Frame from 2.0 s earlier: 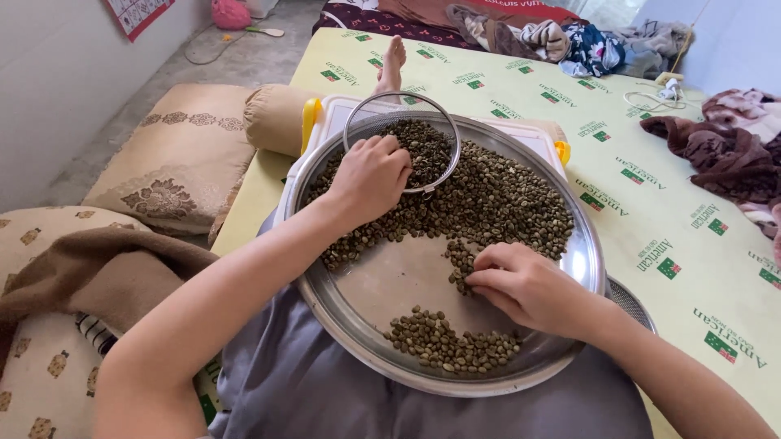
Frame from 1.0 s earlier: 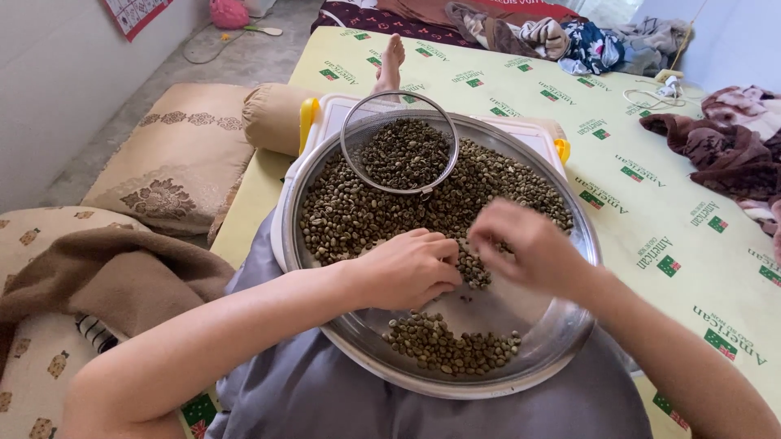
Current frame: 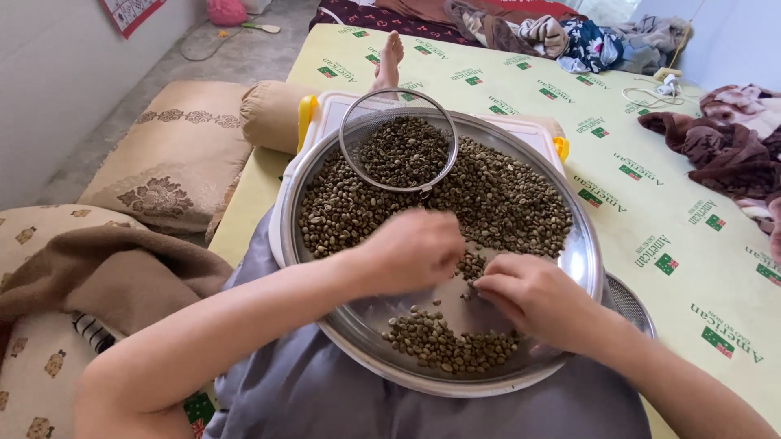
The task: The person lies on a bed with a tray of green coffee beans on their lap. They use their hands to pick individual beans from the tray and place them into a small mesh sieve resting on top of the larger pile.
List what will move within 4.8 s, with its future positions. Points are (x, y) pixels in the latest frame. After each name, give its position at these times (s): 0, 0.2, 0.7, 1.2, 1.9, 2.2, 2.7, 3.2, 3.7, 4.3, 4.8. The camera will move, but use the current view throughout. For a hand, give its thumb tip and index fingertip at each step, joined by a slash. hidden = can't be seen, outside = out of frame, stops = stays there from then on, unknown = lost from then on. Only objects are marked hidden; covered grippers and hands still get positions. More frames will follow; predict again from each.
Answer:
left hand: (452, 252)/(451, 256) (417, 180)/(414, 180) (463, 290)/(467, 291) (463, 263)/(463, 264) (438, 269)/(437, 265) (439, 307)/(436, 306) (420, 198)/(418, 199) (424, 208)/(425, 212) (442, 291)/(447, 297) (452, 307)/(456, 305) (454, 306)/(456, 311)
right hand: (484, 292)/(479, 288) (476, 295)/(474, 289) (487, 270)/(482, 264) (463, 173)/(467, 177) (455, 210)/(456, 208) (466, 209)/(464, 209) (454, 274)/(455, 272) (460, 295)/(456, 292) (470, 262)/(467, 260) (436, 167)/(434, 162) (496, 289)/(487, 285)

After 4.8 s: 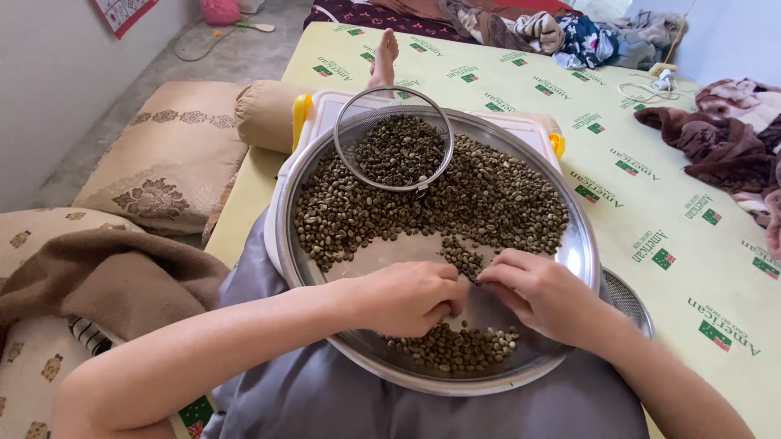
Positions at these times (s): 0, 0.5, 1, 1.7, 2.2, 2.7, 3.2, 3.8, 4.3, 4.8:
left hand: (451, 305)/(452, 311) (455, 289)/(467, 283) (454, 304)/(468, 310) (479, 294)/(481, 288) (459, 277)/(463, 277) (465, 277)/(472, 284) (445, 266)/(448, 266) (448, 271)/(457, 264) (448, 262)/(458, 266) (447, 261)/(460, 264)
right hand: (492, 288)/(483, 284) (501, 296)/(485, 289) (501, 295)/(489, 290) (505, 269)/(491, 262) (501, 266)/(487, 258) (489, 268)/(475, 265) (482, 283)/(471, 281) (489, 325)/(476, 324) (500, 278)/(485, 272) (496, 269)/(486, 264)

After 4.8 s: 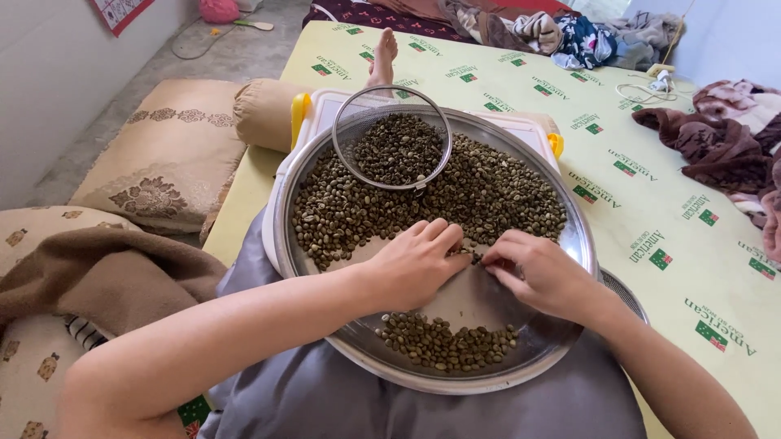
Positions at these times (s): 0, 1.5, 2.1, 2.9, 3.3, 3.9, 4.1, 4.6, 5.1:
left hand: (445, 260)/(457, 264) (421, 254)/(429, 260) (424, 251)/(434, 264) (450, 295)/(456, 300) (452, 309)/(463, 312) (425, 254)/(425, 253) (425, 265)/(424, 259) (426, 263)/(418, 249) (419, 257)/(415, 242)
right hand: (494, 269)/(484, 263) (458, 261)/(460, 255) (465, 265)/(468, 265) (498, 287)/(488, 283) (494, 295)/(478, 294) (452, 263)/(465, 257) (455, 261)/(467, 257) (464, 282)/(455, 281) (435, 263)/(445, 265)

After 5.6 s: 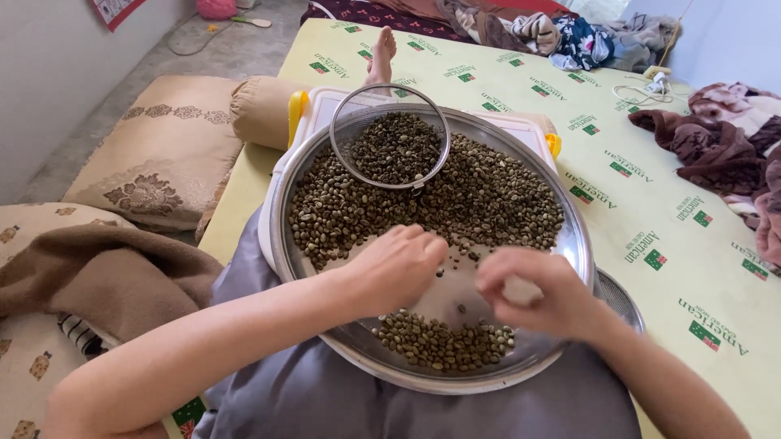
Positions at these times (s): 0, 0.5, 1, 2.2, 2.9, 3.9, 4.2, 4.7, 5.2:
green coffee bean: (488, 300) (496, 319) hidden hidden hidden hidden hidden hidden hidden
left hand: (423, 263)/(428, 262) (440, 316)/(464, 307) (431, 280)/(444, 280) (422, 246)/(420, 244) (418, 248)/(417, 243) (392, 177)/(396, 177) (412, 251)/(412, 244) (412, 252)/(412, 245) (394, 182)/(391, 181)
right hand: (486, 297)/(475, 294) (500, 326)/(497, 313) (490, 267)/(477, 257) (452, 263)/(454, 259) (441, 265)/(451, 252) (406, 144)/(408, 142) (428, 177)/(421, 170) (448, 255)/(446, 252) (432, 196)/(429, 191)

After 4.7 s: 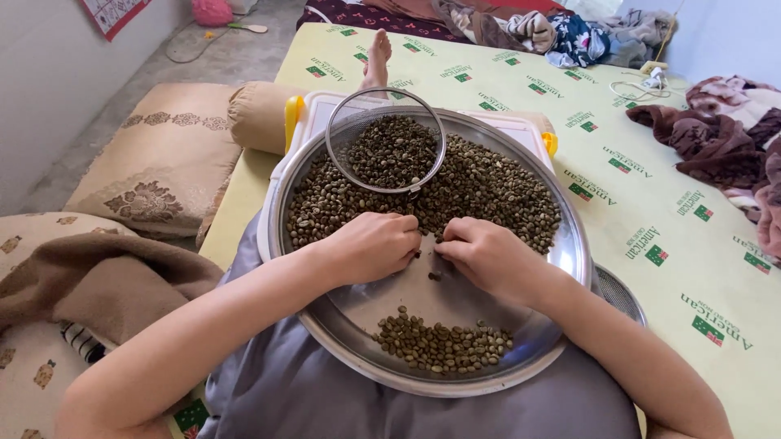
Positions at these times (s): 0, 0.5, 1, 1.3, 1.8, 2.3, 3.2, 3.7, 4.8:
left hand: (411, 254)/(410, 247) (391, 185)/(388, 183) (416, 236)/(412, 235) (419, 257)/(417, 251) (418, 247)/(414, 236) (392, 178)/(386, 178) (435, 281)/(438, 275) (434, 274)/(437, 264) (401, 173)/(400, 170)
right hand: (447, 256)/(444, 254) (429, 197)/(427, 193) (441, 228)/(435, 224) (437, 256)/(437, 250) (433, 237)/(433, 228) (428, 175)/(427, 173) (457, 266)/(457, 269) (458, 283)/(459, 279) (415, 179)/(426, 173)

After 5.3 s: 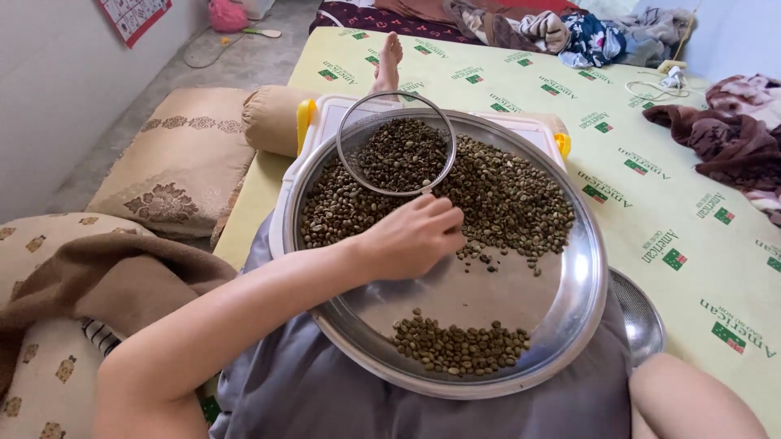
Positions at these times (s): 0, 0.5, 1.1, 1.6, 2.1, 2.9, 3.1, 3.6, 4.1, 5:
left hand: (451, 236)/(453, 241) (461, 245)/(449, 251) (445, 223)/(443, 231) (421, 183)/(415, 185) (446, 246)/(435, 237) (402, 178)/(397, 175) (402, 178)/(397, 173) (420, 190)/(421, 190) (461, 241)/(448, 242) (425, 184)/(420, 188)
right hand: (495, 199)/(487, 187) (502, 208)/(494, 197) (529, 239)/(520, 222) (464, 245)/(470, 242) (459, 243)/(469, 240) (434, 166)/(430, 164) (440, 184)/(435, 177) (468, 247)/(474, 243) (457, 204)/(466, 205) (481, 239)/(483, 236)

